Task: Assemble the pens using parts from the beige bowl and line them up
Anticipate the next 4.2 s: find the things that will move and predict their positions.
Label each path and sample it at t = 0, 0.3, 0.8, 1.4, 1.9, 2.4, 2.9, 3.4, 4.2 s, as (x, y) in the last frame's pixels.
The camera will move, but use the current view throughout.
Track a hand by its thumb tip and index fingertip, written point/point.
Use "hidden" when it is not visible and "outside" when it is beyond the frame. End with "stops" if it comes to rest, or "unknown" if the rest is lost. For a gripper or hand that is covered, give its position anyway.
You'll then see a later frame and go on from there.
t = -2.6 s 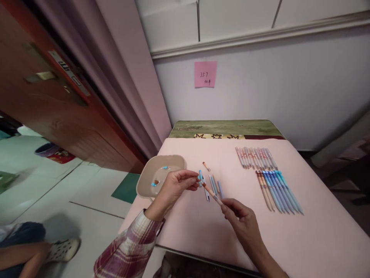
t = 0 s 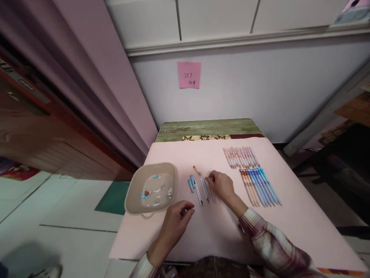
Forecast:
beige bowl: (152, 188) (152, 188) (152, 188) (152, 188) (152, 188) (151, 189) (159, 183) (156, 182) (156, 182)
short peach upper pen barrel: (197, 171) (195, 170) (196, 172) (195, 184) (194, 185) (194, 185) (195, 185) (196, 183) (196, 179)
left hand: (193, 209)/(194, 208) (169, 198)/(170, 196) (137, 192)/(140, 192) (148, 195)/(151, 194) (149, 195)/(152, 195) (132, 187)/(126, 181) (140, 186)/(137, 183) unknown
right hand: (207, 178)/(210, 180) (197, 171)/(199, 172) (194, 175)/(195, 173) (195, 183)/(199, 185) (195, 184)/(195, 185) (196, 184)/(195, 185) (197, 184)/(196, 185) (197, 185)/(197, 184) (197, 180)/(198, 179)

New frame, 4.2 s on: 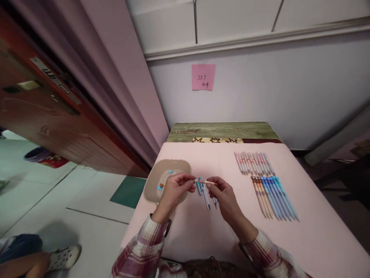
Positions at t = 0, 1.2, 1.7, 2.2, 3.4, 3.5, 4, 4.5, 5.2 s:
short peach upper pen barrel: (206, 182) (196, 183) (196, 186) (200, 189) (199, 189) (199, 189) (199, 189) (197, 190) (202, 190)
left hand: (196, 181)/(195, 179) (196, 182)/(193, 183) (194, 183)/(192, 182) (153, 185)/(155, 184) (166, 188)/(166, 188) (164, 187)/(165, 187) (163, 181)/(166, 181) (175, 176)/(172, 177) (191, 182)/(190, 184)
right hand: (207, 183)/(208, 183) (205, 188)/(206, 195) (199, 191)/(198, 190) (201, 190)/(198, 188) (201, 188)/(198, 188) (201, 188)/(198, 188) (201, 189)/(198, 189) (199, 192)/(197, 192) (203, 193)/(201, 191)

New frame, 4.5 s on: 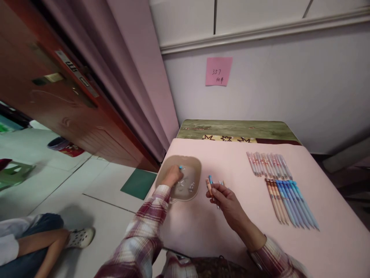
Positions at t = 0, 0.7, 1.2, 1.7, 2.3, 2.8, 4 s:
short peach upper pen barrel: (209, 187) (215, 188) (218, 186) (216, 187) (209, 188) (191, 180) (184, 179)
small white pen mechanism part: hidden (202, 179) (210, 181) (211, 185) hidden hidden hidden
left hand: (185, 172)/(182, 173) (204, 179)/(203, 181) (204, 184)/(204, 188) (208, 187)/(211, 189) (212, 189)/(211, 186) (191, 180)/(192, 173) (184, 178)/(186, 175)
right hand: (212, 189)/(208, 189) (217, 191)/(214, 189) (221, 187)/(217, 187) (220, 188)/(216, 190) (216, 189)/(208, 187) (233, 184)/(232, 186) (235, 187)/(234, 189)

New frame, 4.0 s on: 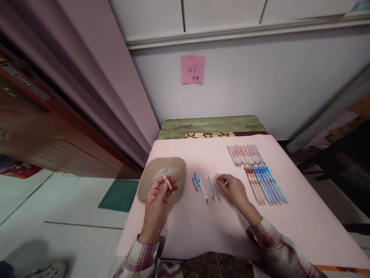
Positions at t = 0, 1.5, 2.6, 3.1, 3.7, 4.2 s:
short peach upper pen barrel: (168, 183) (166, 182) (173, 189) (186, 190) (192, 190) (196, 191)
white pen refill: (209, 188) (209, 188) (206, 190) (208, 184) (198, 179) (196, 184)
left hand: (167, 182)/(169, 178) (166, 180)/(168, 178) (173, 188)/(175, 184) (186, 188)/(188, 185) (196, 193)/(198, 191) (196, 193)/(198, 192)
right hand: (219, 181)/(218, 183) (218, 180)/(217, 184) (205, 174)/(206, 175) (203, 171)/(201, 170) (197, 178)/(193, 183) (196, 186)/(192, 182)

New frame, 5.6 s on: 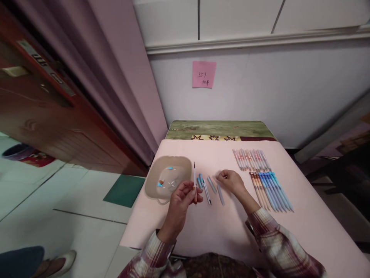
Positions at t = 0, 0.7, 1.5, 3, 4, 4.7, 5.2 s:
short peach upper pen barrel: (195, 196) (192, 194) (199, 199) (182, 184) (182, 182) (185, 182) (188, 181)
white pen refill: (195, 178) (192, 178) (202, 184) hidden hidden hidden hidden
peach lower pen barrel: (217, 181) (216, 183) (211, 156) (203, 188) (200, 191) stops
left hand: (195, 189)/(194, 186) (193, 188)/(192, 185) (202, 195)/(200, 192) (183, 183)/(181, 183) (187, 183)/(180, 178) (192, 182)/(183, 177) (195, 184)/(187, 178)
right hand: (217, 176)/(220, 181) (215, 177)/(216, 180) (211, 156)/(206, 157) (197, 189)/(200, 187) (198, 192)/(199, 194) (196, 194)/(201, 195) (197, 193)/(197, 198)

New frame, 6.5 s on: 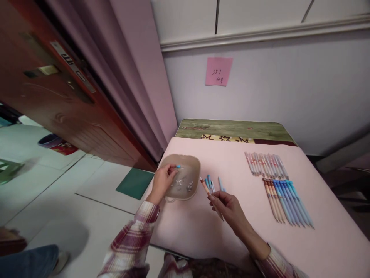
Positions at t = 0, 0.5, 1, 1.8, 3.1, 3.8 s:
short peach upper pen barrel: (205, 186) (202, 190) (210, 195) (266, 180) (265, 189) (265, 189)
peach lower pen barrel: (216, 206) (212, 204) (220, 219) (269, 192) (271, 208) (271, 208)
small brown pen cap: (175, 168) (197, 182) (207, 187) (265, 174) (263, 180) (263, 180)
left hand: (177, 172)/(178, 168) (195, 175)/(194, 174) (205, 181)/(204, 182) (264, 179)/(266, 177) (217, 205)/(217, 204) (212, 200)/(213, 202)
right hand: (210, 197)/(209, 201) (210, 201)/(210, 207) (213, 206)/(213, 205) (270, 192)/(270, 195) (230, 184)/(228, 189) (229, 192)/(230, 197)

